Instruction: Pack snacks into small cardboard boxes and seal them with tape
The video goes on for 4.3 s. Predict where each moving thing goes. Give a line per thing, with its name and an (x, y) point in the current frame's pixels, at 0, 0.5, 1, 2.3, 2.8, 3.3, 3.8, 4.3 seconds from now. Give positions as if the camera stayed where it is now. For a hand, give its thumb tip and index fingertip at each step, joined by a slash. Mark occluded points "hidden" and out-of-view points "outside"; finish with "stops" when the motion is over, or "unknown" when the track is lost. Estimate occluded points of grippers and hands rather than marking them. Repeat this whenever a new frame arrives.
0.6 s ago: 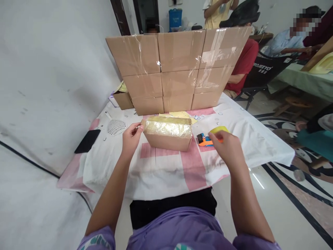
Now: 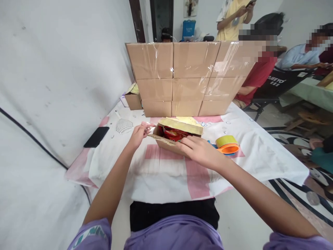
small cardboard box with yellow tape: (177, 135) (178, 137) (179, 136) (176, 135) (162, 139) (161, 138) stops
left hand: (148, 121)/(155, 130) (154, 121)/(155, 124) (175, 142)/(172, 150) (171, 142)/(173, 136) (149, 146)/(154, 137) (153, 148)/(156, 138) (152, 147)/(156, 135) (151, 148)/(156, 134)
right hand: (186, 146)/(178, 146) (192, 128)/(191, 119) (185, 118)/(184, 122) (172, 124)/(176, 118) (223, 115)/(222, 116) (230, 122)/(227, 120) (212, 122)/(210, 124) (186, 139)/(183, 133)

